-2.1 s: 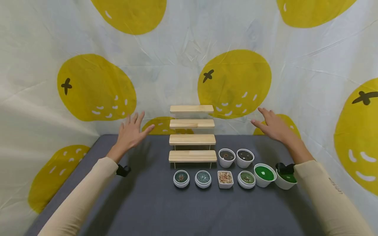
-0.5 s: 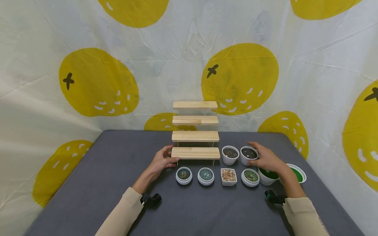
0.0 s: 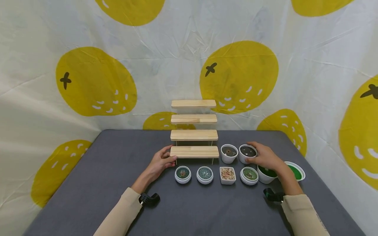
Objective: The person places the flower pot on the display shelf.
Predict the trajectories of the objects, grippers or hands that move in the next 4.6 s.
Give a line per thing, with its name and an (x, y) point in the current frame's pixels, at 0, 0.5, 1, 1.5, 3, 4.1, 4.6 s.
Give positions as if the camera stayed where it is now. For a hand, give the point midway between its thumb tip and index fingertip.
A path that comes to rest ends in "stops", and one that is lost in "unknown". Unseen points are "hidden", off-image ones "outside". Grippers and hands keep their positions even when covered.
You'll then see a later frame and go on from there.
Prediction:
small white pot with dark soil: (247, 154) (249, 148) (249, 142) (243, 135) (215, 113) (209, 107) (208, 102)
right hand: (249, 152) (251, 146) (252, 139) (246, 132) (217, 109) (213, 102) (210, 98)

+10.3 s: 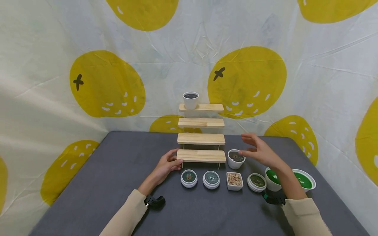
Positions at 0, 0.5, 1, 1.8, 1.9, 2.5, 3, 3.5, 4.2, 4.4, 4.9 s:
small white pot with brown soil: (236, 159) (236, 159) (236, 159) (236, 159) (236, 159) (236, 159) (236, 159) (238, 156) (240, 150) (241, 148) (240, 142)
right hand: (244, 144) (246, 147) (246, 151) (244, 157) (244, 158) (241, 159) (240, 158) (242, 154) (244, 148) (245, 146) (245, 141)

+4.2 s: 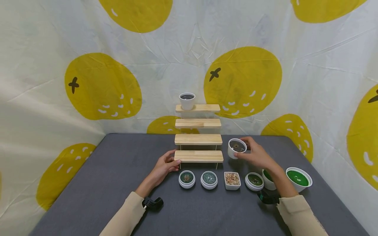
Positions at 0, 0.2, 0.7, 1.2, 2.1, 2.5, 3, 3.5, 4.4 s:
small white pot with brown soil: (237, 149) (238, 147) (236, 142) (236, 136) (230, 127) (226, 124) (222, 120) (216, 114) (210, 102)
right hand: (241, 147) (242, 145) (242, 140) (240, 134) (234, 124) (230, 121) (225, 117) (220, 111) (214, 99)

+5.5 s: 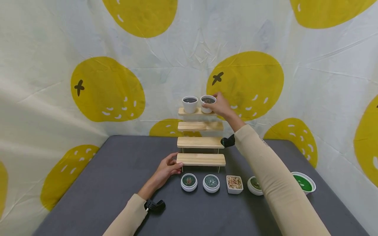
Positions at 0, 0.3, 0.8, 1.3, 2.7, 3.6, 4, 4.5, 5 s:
right hand: (212, 101) (212, 101) (212, 103) (217, 105) (266, 153) (284, 177) (282, 179) (279, 180) (279, 172)

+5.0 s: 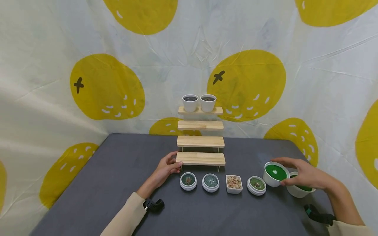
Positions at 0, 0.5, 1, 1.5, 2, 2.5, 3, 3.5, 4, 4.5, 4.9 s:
white pot with bright green filling: (275, 174) (274, 162) (274, 156) (269, 153) (265, 146) (256, 140) (246, 132) (237, 126) (230, 122) (221, 121) (212, 118)
right hand: (280, 172) (279, 161) (280, 155) (276, 151) (270, 145) (260, 138) (249, 130) (240, 124) (233, 119) (224, 118) (216, 116)

